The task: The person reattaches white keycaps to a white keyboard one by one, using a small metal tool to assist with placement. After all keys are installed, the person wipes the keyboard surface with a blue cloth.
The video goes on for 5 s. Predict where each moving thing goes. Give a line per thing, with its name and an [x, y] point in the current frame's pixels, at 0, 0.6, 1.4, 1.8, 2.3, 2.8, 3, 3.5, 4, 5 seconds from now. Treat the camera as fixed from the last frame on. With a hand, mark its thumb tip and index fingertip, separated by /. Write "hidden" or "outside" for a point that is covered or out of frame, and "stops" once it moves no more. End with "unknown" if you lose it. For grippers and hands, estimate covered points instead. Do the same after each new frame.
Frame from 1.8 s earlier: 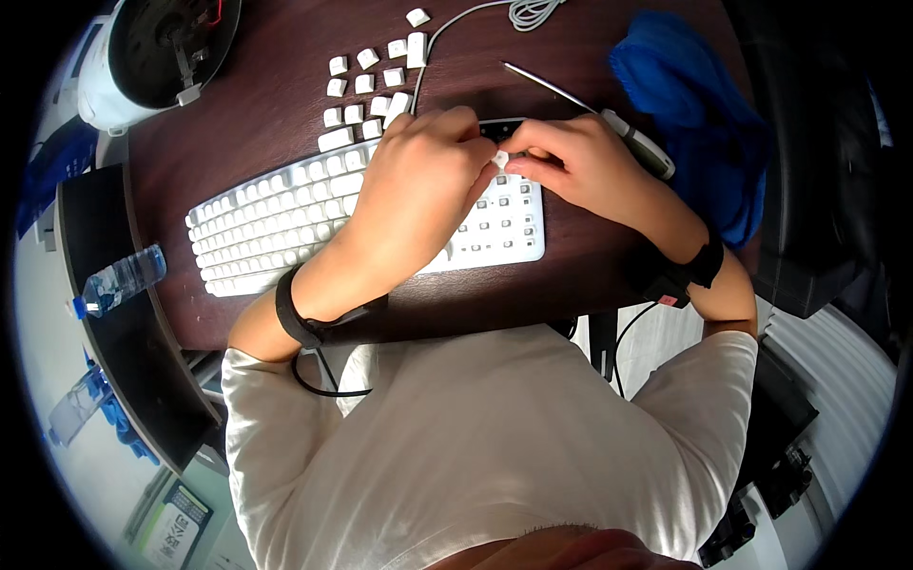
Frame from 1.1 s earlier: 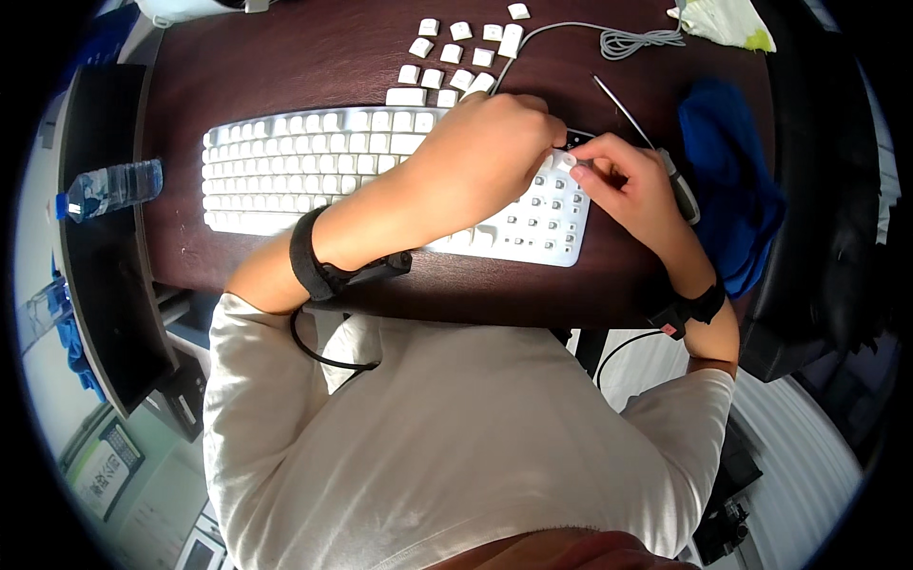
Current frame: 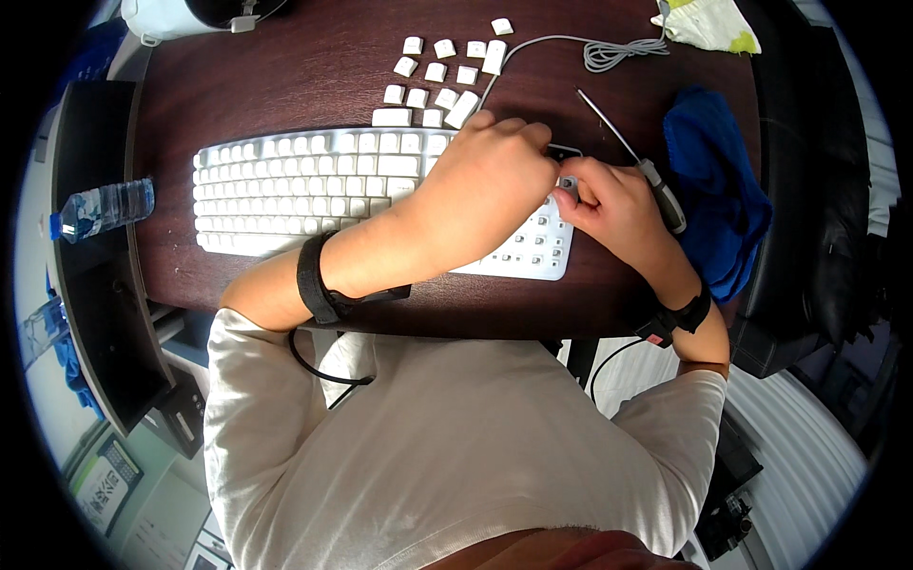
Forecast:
metal screwdriver: [643, 167] [643, 167] [643, 167] [643, 167] [643, 167] [643, 167] [643, 167] [610, 137] [611, 140] [656, 231]
left hand: [537, 189]/[528, 179] [532, 190]/[528, 182] [519, 176]/[528, 168] [504, 148]/[514, 135] [521, 179]/[527, 161] [547, 186]/[552, 160] [544, 185]/[552, 159] [542, 181]/[554, 169] [545, 178]/[550, 175] [549, 191]/[552, 159]
right hand: [554, 197]/[563, 177] [554, 193]/[568, 183] [568, 175]/[569, 169] [560, 188]/[563, 172] [565, 190]/[574, 167] [587, 183]/[602, 174] [574, 190]/[588, 188] [594, 164]/[612, 174] [596, 169]/[614, 173] [652, 250]/[663, 225]

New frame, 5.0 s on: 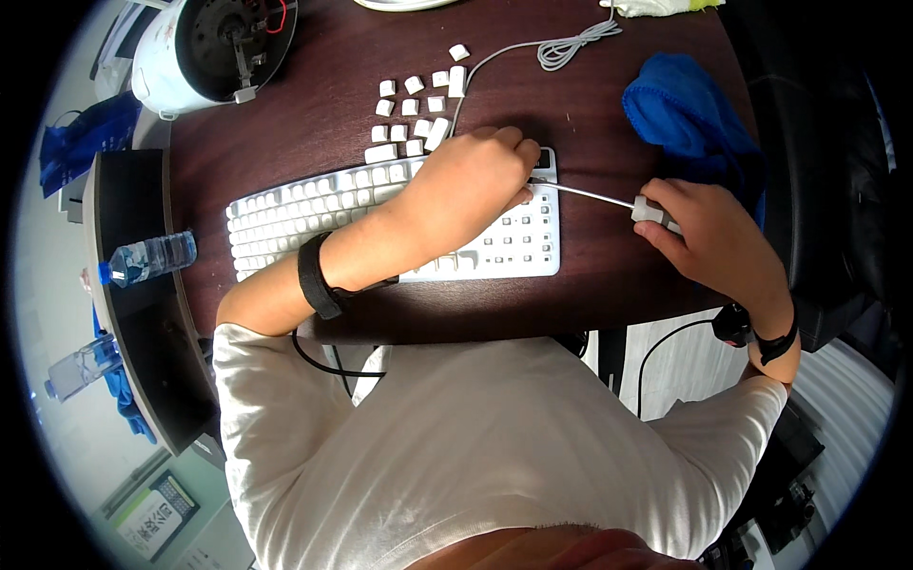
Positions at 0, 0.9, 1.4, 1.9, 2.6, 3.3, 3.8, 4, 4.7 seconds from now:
metal screwdriver: [635, 208] [627, 192] [630, 190] [621, 160] [600, 147] stops
left hand: [529, 192]/[524, 162] [522, 193]/[520, 166] [522, 194]/[521, 168] [518, 188]/[532, 172] [502, 196]/[516, 170] [511, 192]/[511, 184] [512, 191]/[511, 185] [506, 188]/[508, 180] [516, 190]/[513, 186]
right hand: [641, 229]/[649, 202] [612, 217]/[647, 200] [617, 204]/[650, 204] [612, 170]/[634, 153] [533, 199]/[542, 178] [533, 188]/[540, 179] [554, 178]/[559, 167] [531, 102]/[525, 83] [466, 58]/[476, 38]

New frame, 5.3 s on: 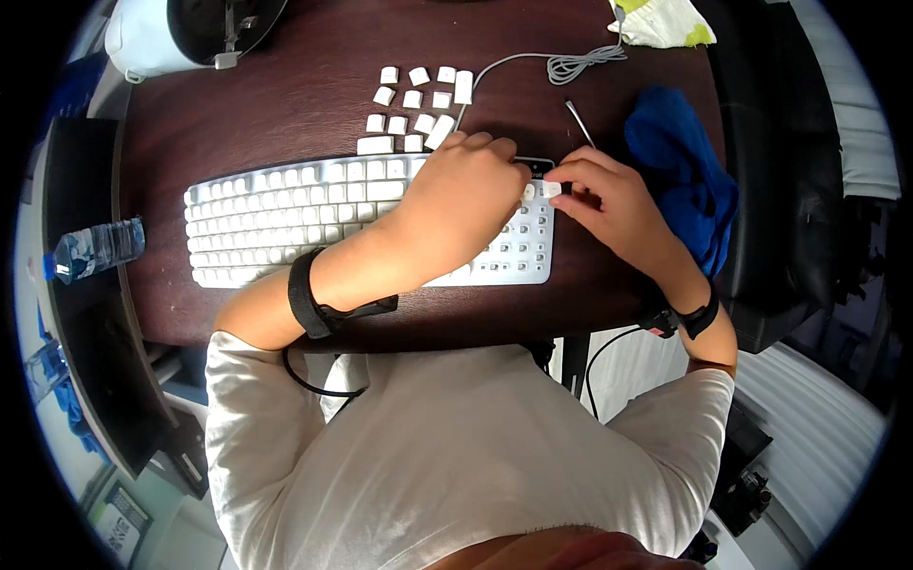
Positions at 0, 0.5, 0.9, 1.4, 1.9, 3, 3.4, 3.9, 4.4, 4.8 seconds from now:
left hand: [509, 198]/[505, 189] [516, 198]/[518, 182] [517, 195]/[521, 182] [515, 193]/[519, 181] [498, 176]/[511, 167] [505, 176]/[513, 167] stops
right hand: [554, 203]/[550, 182] [546, 205]/[550, 191] [546, 203]/[549, 190] [545, 208]/[556, 191] [534, 207]/[562, 199] [545, 206]/[547, 187] [542, 206]/[552, 188] [536, 202]/[556, 201] [547, 206]/[551, 191] [544, 191]/[552, 187]

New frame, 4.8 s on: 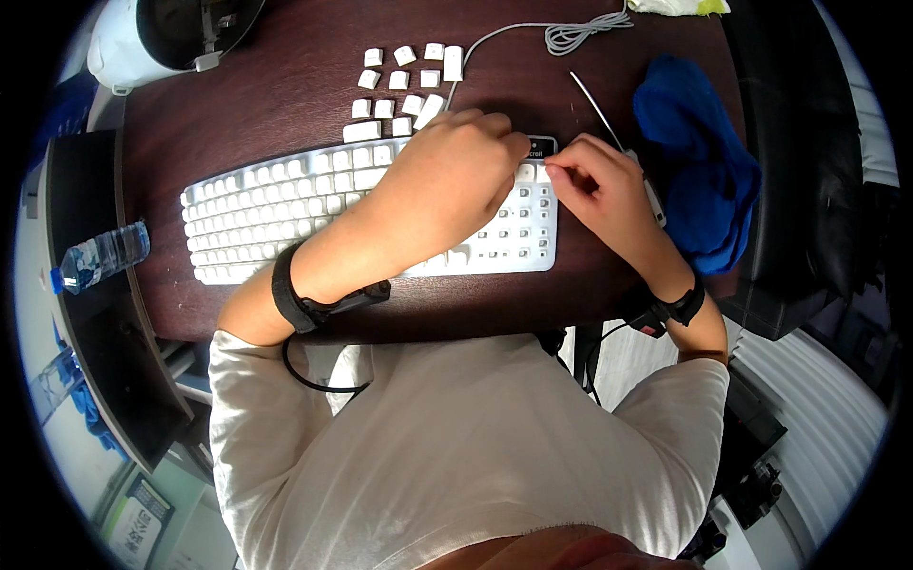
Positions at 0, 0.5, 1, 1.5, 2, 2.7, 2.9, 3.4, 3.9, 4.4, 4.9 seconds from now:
left hand: [509, 164]/[515, 151] [481, 181]/[527, 157] [470, 184]/[527, 154] [464, 201]/[535, 153] [462, 199]/[528, 157] [450, 186]/[513, 147] [451, 184]/[514, 145] [456, 186]/[511, 145] [455, 183]/[513, 144] [445, 184]/[509, 144] [394, 171]/[423, 127]
right hand: [550, 172]/[557, 167] [546, 171]/[559, 169] [544, 171]/[551, 170] [542, 170]/[549, 167] [553, 165]/[554, 165] [552, 173]/[556, 165] [547, 177]/[554, 166] [542, 188]/[542, 174] [563, 165]/[551, 163] [569, 175]/[564, 177] [571, 168]/[563, 171]

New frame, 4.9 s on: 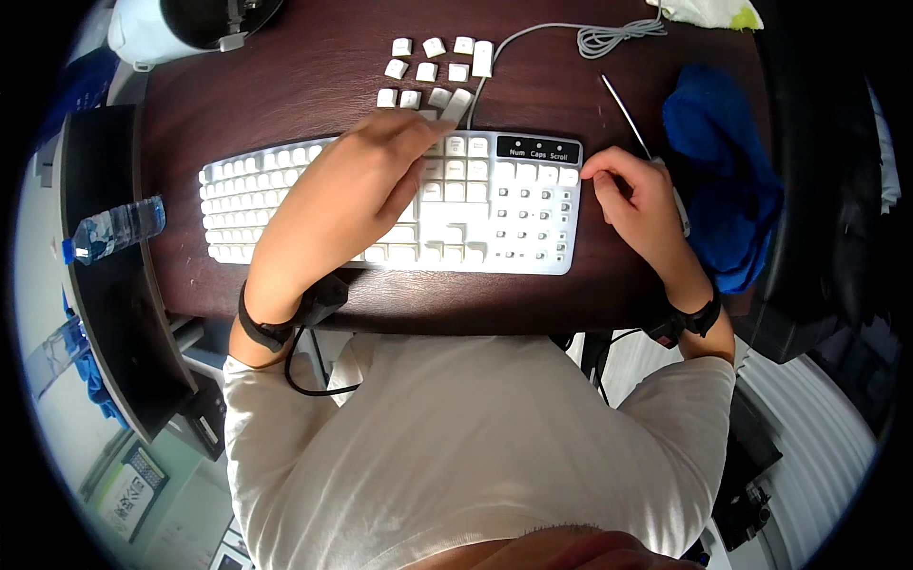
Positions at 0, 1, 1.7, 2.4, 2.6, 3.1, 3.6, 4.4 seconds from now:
white keycap: [401, 47] [401, 47] [401, 35] [512, 190] [516, 192] hidden hidden hidden
left hand: [416, 163]/[448, 122] [358, 41]/[368, 21] [367, 51]/[375, 29] [489, 177]/[485, 172] [499, 179]/[488, 172] [509, 189]/[491, 171] [511, 191]/[492, 173] [509, 188]/[501, 179]
right hand: [594, 173]/[586, 175] [443, 49]/[442, 24] [427, 45]/[426, 25] [522, 206]/[525, 187] [520, 209]/[528, 192] [528, 208]/[528, 192] [519, 207]/[535, 199] [522, 211]/[530, 192]

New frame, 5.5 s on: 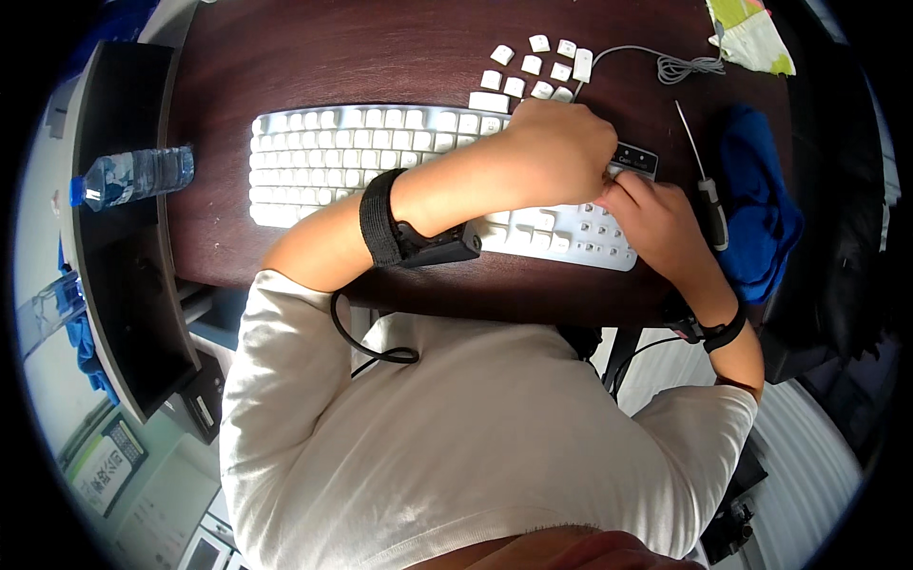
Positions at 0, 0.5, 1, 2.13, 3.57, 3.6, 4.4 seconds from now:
white keycap: [539, 43] [539, 43] [539, 43] [564, 44] [619, 194] stops
left hand: [587, 179]/[574, 171] [590, 180]/[577, 166] [585, 180]/[582, 183] [577, 196]/[584, 184] [606, 191]/[581, 175] stops
right hand: [602, 207]/[599, 193] [597, 206]/[603, 189] [608, 203]/[604, 193] [550, 49]/[549, 26] [610, 209]/[627, 192] [609, 208]/[627, 192] [607, 209]/[616, 190]

